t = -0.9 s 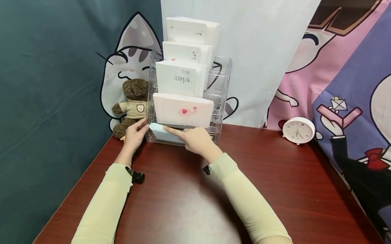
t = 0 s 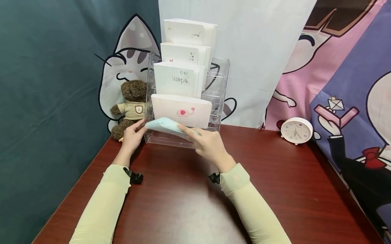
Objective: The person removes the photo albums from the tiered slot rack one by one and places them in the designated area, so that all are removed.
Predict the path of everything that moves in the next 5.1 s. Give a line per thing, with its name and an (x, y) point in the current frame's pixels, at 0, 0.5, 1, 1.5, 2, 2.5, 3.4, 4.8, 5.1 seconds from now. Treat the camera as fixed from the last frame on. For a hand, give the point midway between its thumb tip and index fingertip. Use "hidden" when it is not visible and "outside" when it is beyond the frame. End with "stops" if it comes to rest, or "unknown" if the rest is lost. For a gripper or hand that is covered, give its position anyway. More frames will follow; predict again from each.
light blue photo album: (173, 128) (190, 114) (244, 105) (240, 131) (237, 140) (236, 141) (234, 142) (229, 144) (229, 144)
right hand: (185, 131) (204, 118) (259, 105) (254, 124) (248, 133) (247, 135) (245, 138) (229, 118) (205, 114)

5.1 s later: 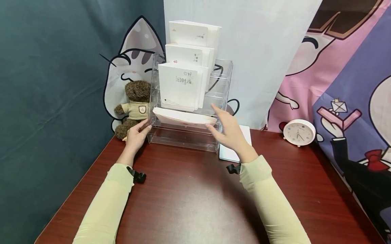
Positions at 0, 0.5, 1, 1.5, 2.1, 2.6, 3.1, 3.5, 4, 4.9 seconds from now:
pink elephant photo album: (185, 119) (177, 118) (175, 119) (181, 126) (182, 127) (182, 123) (184, 113) (198, 112) (234, 113) (269, 133)
right hand: (208, 114) (173, 118) (173, 118) (173, 130) (174, 129) (182, 124) (194, 113) (213, 107) (252, 107) (287, 125)

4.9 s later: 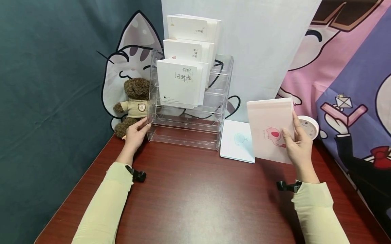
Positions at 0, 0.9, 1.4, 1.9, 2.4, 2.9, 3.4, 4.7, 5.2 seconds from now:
right hand: (289, 122) (291, 135) (289, 145) (288, 147) (284, 146) (285, 146) (285, 145) (284, 134) (254, 118)

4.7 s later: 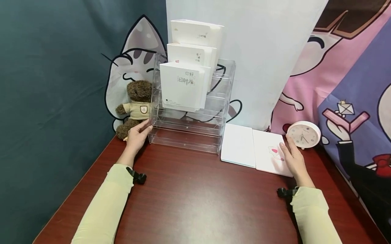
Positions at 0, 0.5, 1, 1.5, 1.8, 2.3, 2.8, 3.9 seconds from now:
white album with Chinese lettering: (185, 87) (185, 87) (185, 87) (183, 87) (182, 88) (179, 91) (178, 96) (182, 94)
right hand: (285, 139) (256, 122) (209, 89) (187, 75) (187, 77) (179, 82) (172, 93) (176, 91)

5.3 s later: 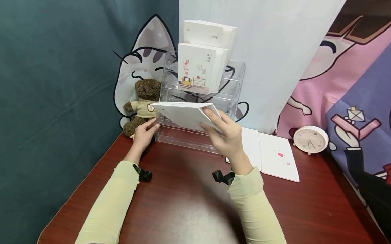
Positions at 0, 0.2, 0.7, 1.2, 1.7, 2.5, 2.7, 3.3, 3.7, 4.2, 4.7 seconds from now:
white album with Chinese lettering: (189, 115) (190, 120) (191, 135) (192, 151) (189, 161) (187, 175) (186, 175) (185, 178) stops
right hand: (201, 118) (205, 120) (203, 129) (202, 139) (197, 144) (188, 154) (188, 155) (187, 158) stops

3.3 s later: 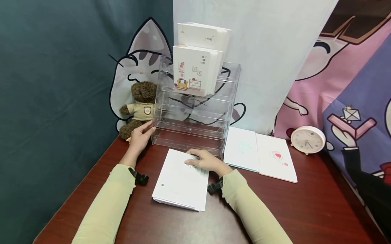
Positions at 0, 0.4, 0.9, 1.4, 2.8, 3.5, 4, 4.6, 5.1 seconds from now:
right hand: (184, 160) (184, 161) (183, 162) (182, 162) (177, 156) (180, 137) (183, 105) (194, 56) (195, 60)

